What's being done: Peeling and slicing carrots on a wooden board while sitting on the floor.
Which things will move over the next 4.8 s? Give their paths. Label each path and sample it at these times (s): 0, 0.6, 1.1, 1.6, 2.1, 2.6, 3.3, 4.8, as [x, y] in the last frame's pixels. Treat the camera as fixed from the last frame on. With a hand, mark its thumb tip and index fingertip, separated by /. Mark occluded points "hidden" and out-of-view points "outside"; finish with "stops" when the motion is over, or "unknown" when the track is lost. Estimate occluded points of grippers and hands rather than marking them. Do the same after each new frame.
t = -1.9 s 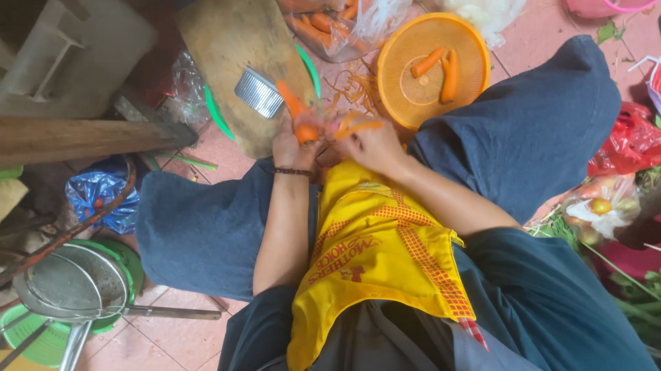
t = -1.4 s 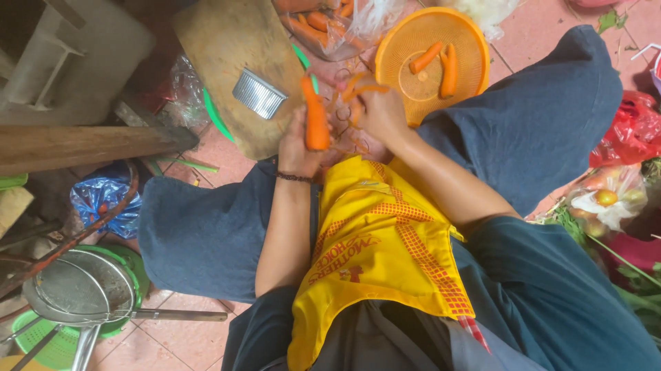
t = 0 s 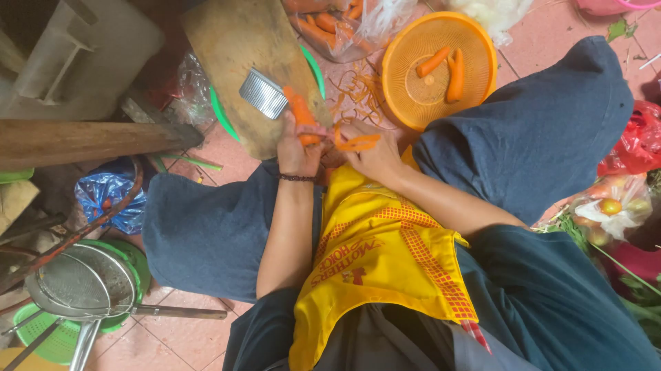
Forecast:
slender carrot: [302, 116] [308, 118] [304, 114] [304, 110] [311, 117] [320, 123] [309, 118] [306, 117]
pink vegetable peeler: [320, 131] [326, 122] [322, 142] [328, 139] [342, 103] [357, 75] [347, 100] [333, 121]
left hand: [283, 115]/[309, 118] [290, 115]/[307, 109] [285, 114]/[299, 99] [285, 112]/[306, 98] [295, 114]/[311, 99] [299, 115]/[320, 104] [295, 116]/[311, 103] [295, 118]/[315, 110]
right hand: [341, 143]/[342, 135] [342, 136]/[346, 132] [337, 147]/[336, 136] [345, 140]/[341, 129] [359, 112]/[362, 109] [357, 90]/[360, 83] [350, 111]/[350, 103] [344, 130]/[348, 123]

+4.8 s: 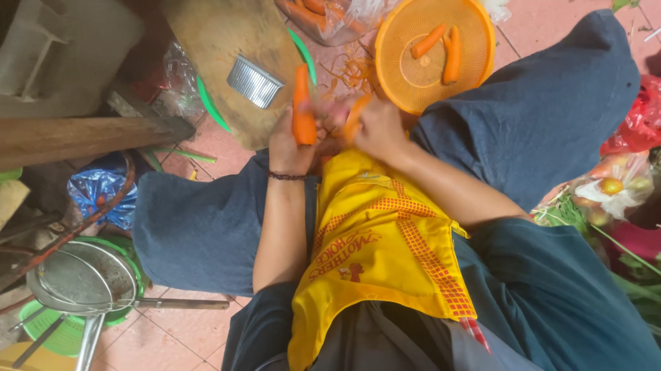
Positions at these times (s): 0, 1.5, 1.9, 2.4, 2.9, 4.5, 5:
slender carrot: [303, 106] [319, 105] [313, 108] [311, 109] [318, 124] [548, 118] [548, 118]
pink vegetable peeler: [330, 110] [338, 90] [328, 100] [325, 107] hidden outside outside
left hand: [291, 108]/[312, 99] [318, 117]/[306, 108] [322, 116]/[314, 111] [324, 120]/[322, 119] [328, 133]/[314, 124] [362, 128]/[351, 116] [354, 135]/[349, 121]
right hand: [342, 120]/[346, 112] [349, 107]/[356, 105] [344, 111]/[353, 113] [343, 118]/[349, 117] [357, 130]/[358, 117] [300, 10]/outside outside

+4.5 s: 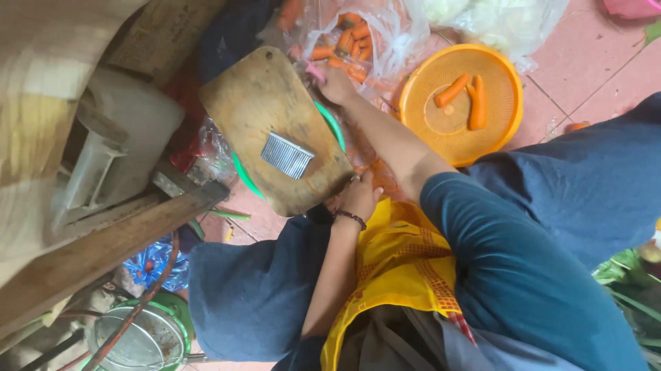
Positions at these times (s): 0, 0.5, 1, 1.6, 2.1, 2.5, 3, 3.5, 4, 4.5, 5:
slender carrot: [576, 127] [576, 127] [576, 127] [574, 125] [440, 116] stops
pink vegetable peeler: [315, 72] [488, 49] [635, 171] [569, 134] [403, 16] outside outside outside [334, 54] [333, 21] [312, 38]
clear plastic bag of carrots: [354, 43] [354, 43] [354, 43] [354, 43] [354, 43] [354, 43] [317, 24] [330, 19] [304, 23] [307, 31] [330, 35]
left hand: [381, 191]/[370, 179] [374, 197]/[368, 184] [347, 200]/[341, 182] [292, 194]/[284, 173] [278, 182]/[266, 158] [267, 179]/[253, 162] [267, 180]/[251, 167] [263, 184]/[249, 171] [265, 169]/[254, 157] [276, 173]/[260, 158] [287, 159]/[269, 138]
right hand: [316, 82]/[310, 71] [472, 65]/[471, 51] [623, 176]/[624, 172] [554, 143]/[564, 138] [415, 33]/[415, 26] outside outside outside [324, 69]/[320, 76] [331, 40]/[338, 47] [317, 43]/[316, 29]

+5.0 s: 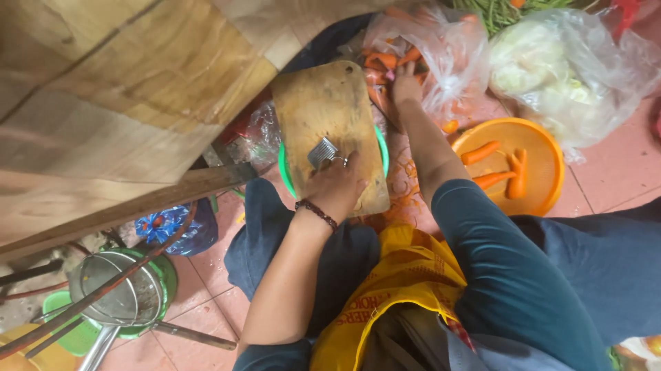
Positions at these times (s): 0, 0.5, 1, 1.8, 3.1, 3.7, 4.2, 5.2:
pink vegetable peeler: [390, 75] [415, 82] [421, 167] [452, 187] [392, 197] [376, 211] [370, 219] [352, 230]
thick carrot: hidden [402, 104] [393, 184] [399, 216] [349, 171] [352, 172] [352, 178] [330, 191]
left hand: [365, 183]/[354, 158] [362, 186]/[352, 167] [399, 201]/[391, 172] [411, 232]/[393, 202] [338, 162]/[354, 151] [345, 160]/[355, 163] [341, 172]/[355, 175] [318, 178]/[332, 173]
right hand: [393, 81]/[396, 69] [408, 93]/[416, 91] [407, 189]/[415, 186] [428, 201]/[427, 203] [399, 213]/[404, 198] [389, 227]/[388, 216] [381, 234]/[384, 221] [362, 241]/[363, 230]

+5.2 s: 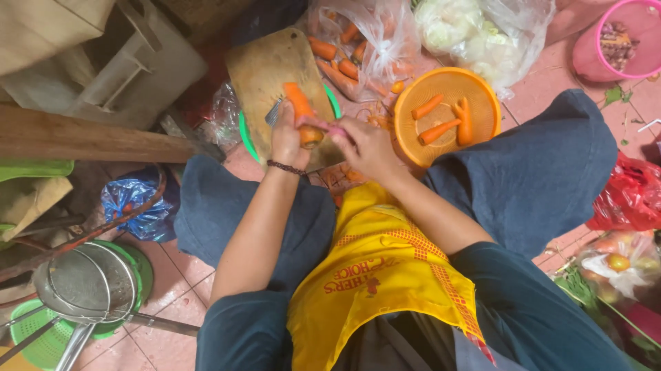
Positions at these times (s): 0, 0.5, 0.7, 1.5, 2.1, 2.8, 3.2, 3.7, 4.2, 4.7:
pink vegetable peeler: [324, 126] [360, 89] [337, 116] [315, 136] [318, 135] [315, 140] [363, 80] [331, 115] [361, 89] [348, 92]
thick carrot: [303, 114] [339, 138] [314, 114] [300, 111] [301, 112] [297, 114] [334, 141] [316, 119] [327, 133] [323, 128]
left hand: [289, 101]/[302, 97] [327, 119]/[341, 111] [302, 106]/[318, 100] [285, 109]/[297, 98] [285, 107]/[298, 94] [278, 105]/[303, 106] [323, 129]/[337, 116] [299, 110]/[314, 98] [323, 125]/[329, 107] [320, 122]/[322, 102]
right hand: [335, 135]/[335, 125] [365, 100]/[367, 93] [348, 126]/[347, 117] [328, 144]/[329, 134] [330, 144]/[331, 133] [325, 149]/[329, 139] [364, 95]/[364, 85] [341, 128]/[342, 118] [366, 101]/[369, 90] [355, 105]/[359, 96]

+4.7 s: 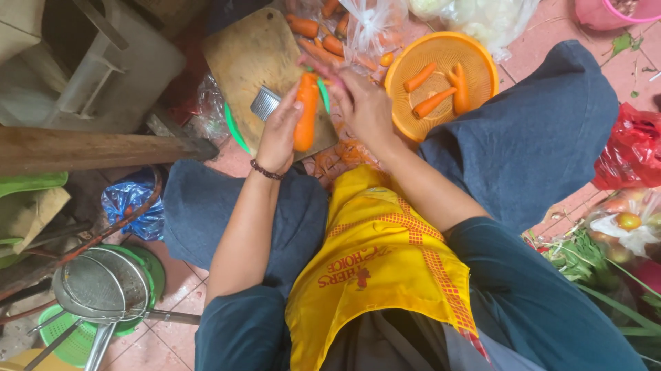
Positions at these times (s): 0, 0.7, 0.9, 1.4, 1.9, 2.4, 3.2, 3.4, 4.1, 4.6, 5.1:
pink vegetable peeler: [324, 71] [320, 63] [320, 77] [344, 63] [294, 121] [290, 132] [308, 101] [347, 69] [325, 83] [334, 74] [330, 83]
thick carrot: [306, 112] [306, 117] [282, 102] [313, 118] [277, 101] [266, 99] [297, 111] [300, 116] [284, 108] [297, 116] [305, 119]
left hand: [301, 107]/[302, 84] [289, 104]/[298, 82] [268, 95]/[283, 79] [291, 103]/[309, 90] [261, 95]/[280, 90] [245, 97]/[263, 83] [275, 102]/[291, 88] [281, 104]/[305, 95] [269, 100]/[286, 85] [283, 108]/[297, 92] [288, 110]/[299, 91]
right hand: [334, 85]/[337, 73] [335, 81]/[331, 72] [333, 84]/[334, 75] [345, 75]/[348, 70] [305, 132]/[308, 122] [303, 138]/[305, 125] [320, 110]/[319, 101] [349, 77]/[352, 72] [335, 86]/[337, 77] [337, 82]/[344, 72] [333, 91]/[332, 83]

